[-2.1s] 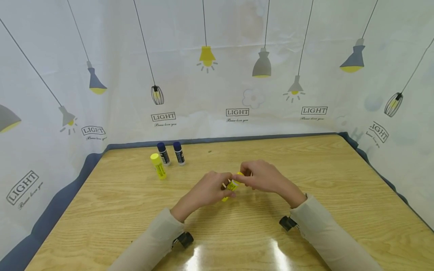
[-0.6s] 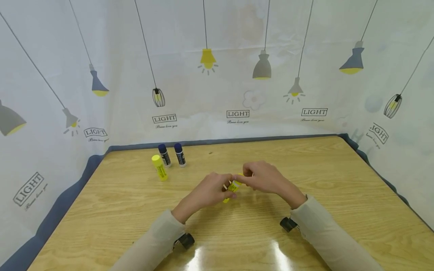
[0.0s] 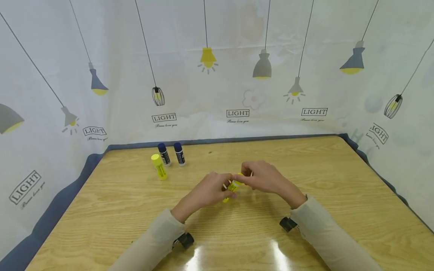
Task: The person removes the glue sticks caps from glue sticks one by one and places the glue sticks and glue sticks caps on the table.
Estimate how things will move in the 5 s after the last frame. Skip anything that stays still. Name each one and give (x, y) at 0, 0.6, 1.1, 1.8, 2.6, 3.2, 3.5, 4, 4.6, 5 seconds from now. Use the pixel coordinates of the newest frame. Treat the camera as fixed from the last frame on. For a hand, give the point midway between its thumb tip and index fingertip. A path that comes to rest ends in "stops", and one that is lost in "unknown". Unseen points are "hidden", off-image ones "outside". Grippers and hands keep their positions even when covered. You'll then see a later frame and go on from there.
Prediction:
yellow glue stick: (231, 189) (232, 189) (231, 187) (235, 159) (232, 153) stops
yellow glue stick cap: (240, 177) (241, 177) (245, 168) (257, 159) (259, 155) (257, 155) (252, 152) (249, 146) (249, 149) (248, 153)
left hand: (236, 187) (236, 188) (235, 186) (238, 157) (234, 152) (222, 160) (206, 161) (166, 149) (160, 159) (163, 163)
right hand: (238, 177) (236, 177) (243, 167) (254, 158) (256, 154) (254, 154) (249, 151) (246, 145) (247, 147) (246, 151)

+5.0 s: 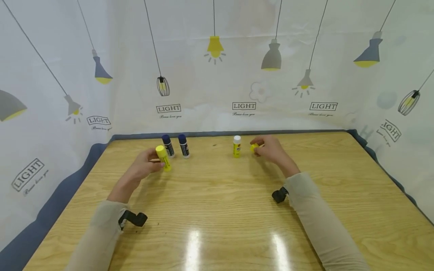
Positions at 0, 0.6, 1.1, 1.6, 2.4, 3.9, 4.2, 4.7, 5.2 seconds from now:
yellow glue stick: (165, 160) (166, 161) (165, 161) (168, 162) (189, 166) (232, 181) stops
yellow glue stick cap: (161, 151) (162, 151) (162, 151) (164, 151) (192, 152) (242, 173) stops
left hand: (167, 155) (172, 157) (172, 158) (174, 157) (195, 161) (238, 179) stops
right hand: (252, 146) (250, 150) (250, 149) (255, 144) (248, 147) (240, 167) (239, 170) stops

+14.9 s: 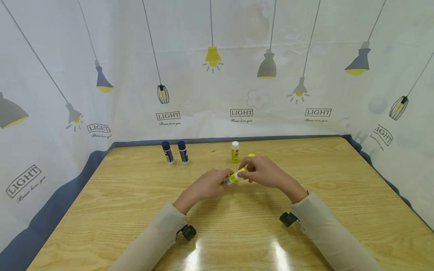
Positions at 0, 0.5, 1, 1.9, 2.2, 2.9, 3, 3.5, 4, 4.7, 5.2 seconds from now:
yellow glue stick: (231, 179) (230, 180) (233, 177) (240, 172) (252, 171) (239, 166) stops
yellow glue stick cap: (243, 171) (242, 172) (246, 168) (266, 153) (271, 151) (269, 153) (269, 153) (265, 155) (255, 157) (253, 168) (254, 168)
left hand: (233, 178) (233, 181) (233, 176) (242, 169) (252, 168) (240, 163) (240, 162) (238, 163) (222, 165) (168, 133) (170, 145)
right hand: (237, 172) (237, 172) (240, 169) (259, 153) (265, 151) (263, 154) (264, 153) (261, 156) (251, 156) (251, 166) (251, 167)

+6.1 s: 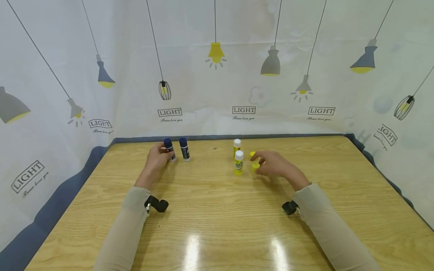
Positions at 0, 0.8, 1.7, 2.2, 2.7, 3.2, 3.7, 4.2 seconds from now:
dark blue glue stick: (170, 149) (174, 160) (199, 168) (214, 174) (225, 180) (231, 183) (234, 186) (235, 185)
left hand: (174, 148) (180, 155) (203, 166) (218, 172) (228, 178) (234, 182) (238, 185) (238, 185)
right hand: (252, 164) (252, 158) (252, 167) (245, 171) (239, 173) (238, 175) stops

